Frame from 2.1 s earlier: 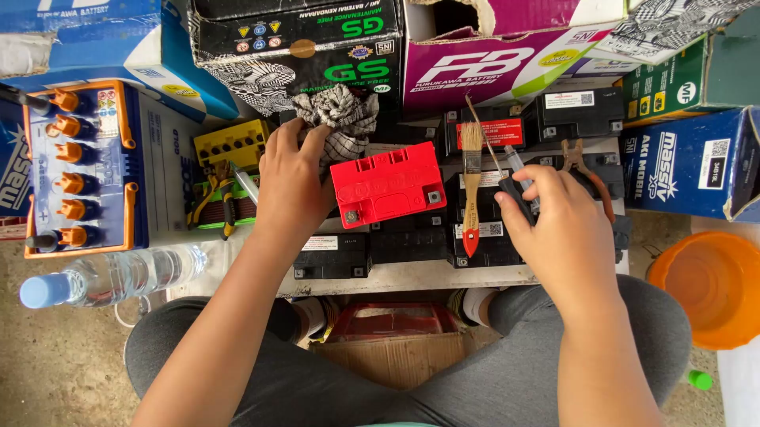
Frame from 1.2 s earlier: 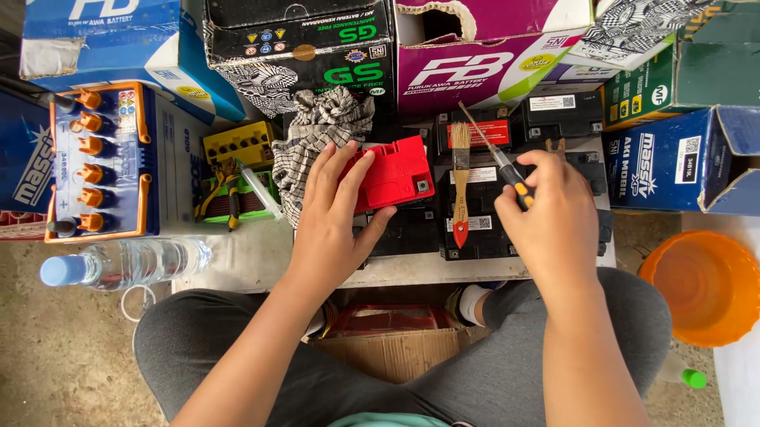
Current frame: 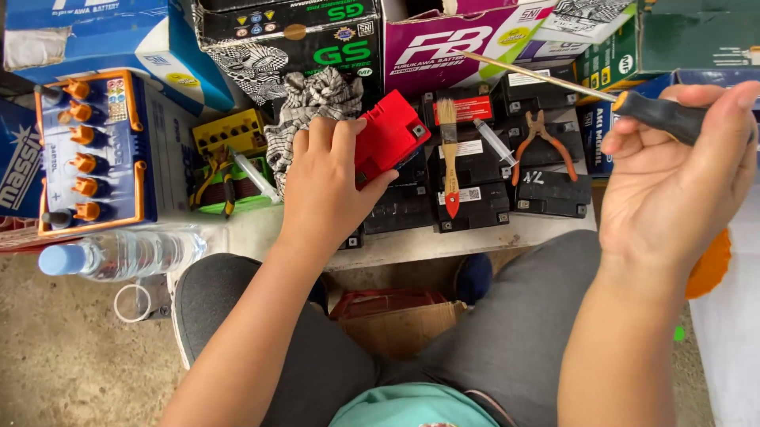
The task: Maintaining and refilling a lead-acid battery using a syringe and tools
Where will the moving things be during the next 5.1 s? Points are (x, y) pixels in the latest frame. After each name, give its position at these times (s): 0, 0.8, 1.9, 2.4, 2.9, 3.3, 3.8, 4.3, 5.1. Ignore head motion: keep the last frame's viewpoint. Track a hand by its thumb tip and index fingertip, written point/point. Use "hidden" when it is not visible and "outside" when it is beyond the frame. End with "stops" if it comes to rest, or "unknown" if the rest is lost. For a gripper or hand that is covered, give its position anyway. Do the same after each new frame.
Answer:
screwdriver with black and yellow handle: (617, 101) (500, 197) (470, 200) (466, 175) (464, 171) (444, 161) (437, 154) (464, 169) (460, 157)
left hand: (391, 175)/(358, 127) (368, 88)/(383, 77) (368, 85)/(391, 92) (367, 82)/(396, 96) (369, 83)/(396, 99) stops
right hand: (748, 95)/(688, 103) (539, 210)/(545, 192) (496, 227)/(476, 197) (505, 188)/(475, 167) (504, 182)/(469, 166) (475, 190)/(447, 156) (457, 175)/(444, 155) (466, 184)/(458, 152) (480, 179)/(464, 151)

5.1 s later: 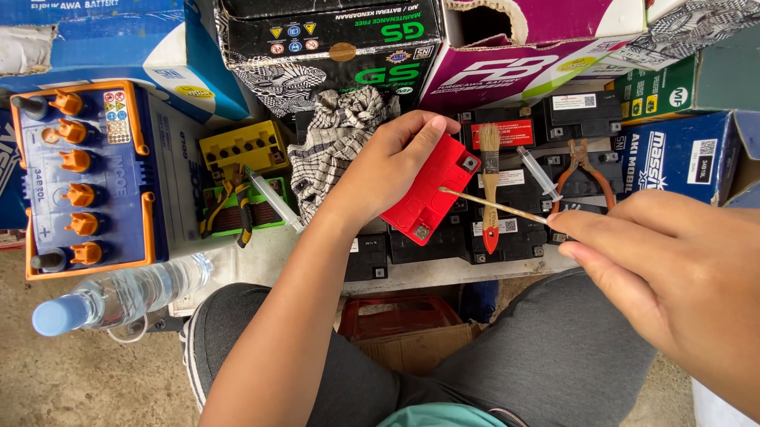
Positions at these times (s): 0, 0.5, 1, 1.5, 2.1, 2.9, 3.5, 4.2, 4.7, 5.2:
screwdriver with black and yellow handle: (549, 222) (557, 219) (555, 222) (543, 216) (538, 200) (538, 239) (531, 247) (515, 266) stops
right hand: (575, 252)/(554, 214) (587, 250)/(563, 212) (585, 252)/(561, 216) (571, 248)/(545, 212) (557, 218)/(534, 190) (572, 270)/(540, 237) (566, 278)/(533, 244) (541, 291)/(523, 263) (550, 298)/(523, 271) (538, 301)/(521, 269)

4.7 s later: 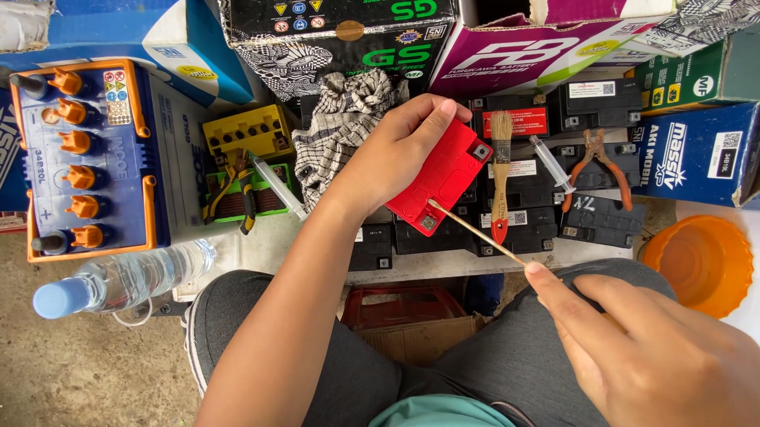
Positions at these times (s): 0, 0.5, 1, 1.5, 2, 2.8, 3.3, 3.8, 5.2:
screwdriver with black and yellow handle: (526, 266) (522, 266) (518, 263) (526, 259) (503, 278) (495, 284) (486, 277) (485, 273) (511, 247)
right hand: (562, 296)/(534, 268) (549, 299)/(533, 265) (552, 300)/(529, 268) (568, 290)/(540, 266) (540, 318)/(512, 282) (510, 314)/(503, 287) (497, 307)/(493, 281) (490, 304)/(491, 277) (524, 272)/(517, 247)

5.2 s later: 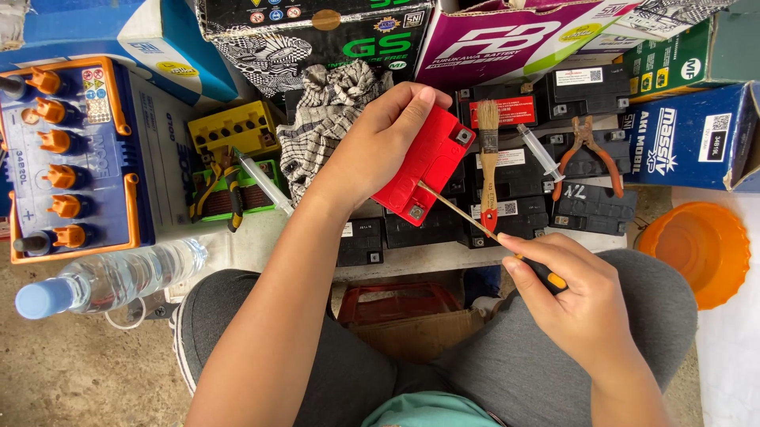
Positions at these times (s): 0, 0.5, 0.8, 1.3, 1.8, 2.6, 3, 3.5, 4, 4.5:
screwdriver with black and yellow handle: (496, 237) (497, 239) (493, 240) (500, 257) (494, 247) (487, 250) (477, 248) (496, 250) (498, 239) (480, 245)
left hand: (428, 91)/(451, 109) (428, 90)/(451, 109) (428, 89)/(451, 108) (428, 89)/(451, 108) (426, 90)/(449, 109) (427, 90)/(449, 108) (427, 90)/(449, 108) (425, 91)/(449, 110) (426, 92)/(450, 109) (430, 100)/(432, 101)
right hand: (509, 262)/(502, 237) (507, 262)/(501, 236) (501, 262)/(495, 239) (514, 281)/(504, 257) (506, 267)/(497, 246) (504, 272)/(495, 250) (487, 269)/(480, 247) (510, 271)/(500, 248) (512, 260)/(504, 238) (490, 265)/(485, 242)

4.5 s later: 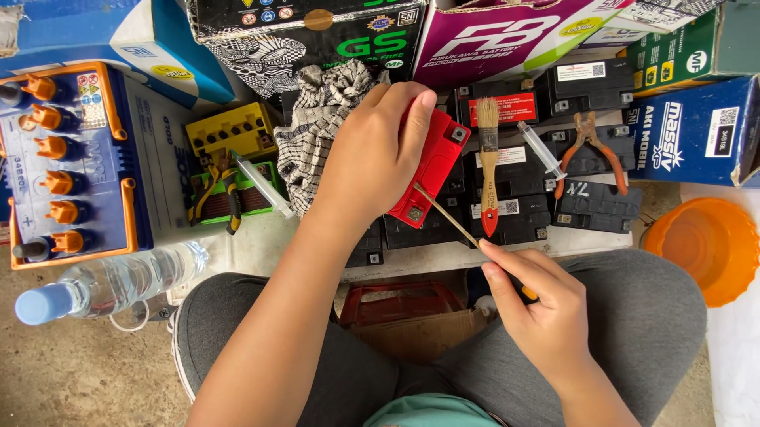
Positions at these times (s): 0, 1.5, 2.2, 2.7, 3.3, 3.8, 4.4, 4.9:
screwdriver with black and yellow handle: (480, 246) (495, 247) (510, 237) (497, 227) (494, 227) stops
left hand: (426, 100)/(429, 100) (409, 118)/(414, 99) (410, 118)/(415, 99) (411, 119)/(414, 98) (415, 116)/(411, 97) stops
right hand: (490, 266)/(485, 243) (514, 276)/(502, 245) (529, 267)/(515, 235) (513, 253)/(503, 222) (506, 250)/(500, 223) (504, 249)/(498, 223) (501, 244)/(493, 224) (498, 243)/(489, 223)

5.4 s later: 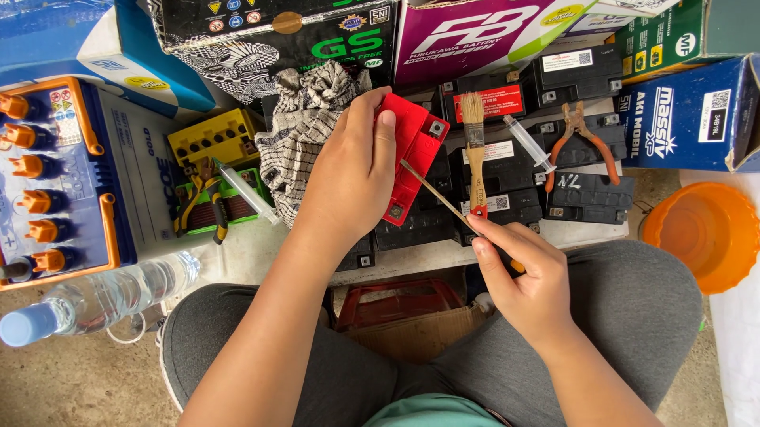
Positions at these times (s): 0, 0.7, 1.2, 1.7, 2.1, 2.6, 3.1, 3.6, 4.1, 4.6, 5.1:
screwdriver with black and yellow handle: (470, 224) (467, 221) (471, 214) (492, 202) (501, 199) (503, 181) (509, 167) (504, 174) (497, 172) (487, 166) (473, 160)
left hand: (388, 113)/(384, 92) (388, 113)/(384, 92) (386, 112)/(385, 89) (382, 113)/(387, 94) (385, 114)/(387, 96) (384, 115)/(386, 101) stops
right hand: (477, 237)/(467, 218) (477, 239)/(467, 217) (482, 232)/(471, 215) (508, 223)/(500, 200) (524, 213)/(507, 194) (530, 201)/(507, 173) (537, 186)/(515, 164) (519, 188)/(507, 166) (511, 191)/(501, 164) (501, 190)/(491, 160) (485, 182)/(474, 155)

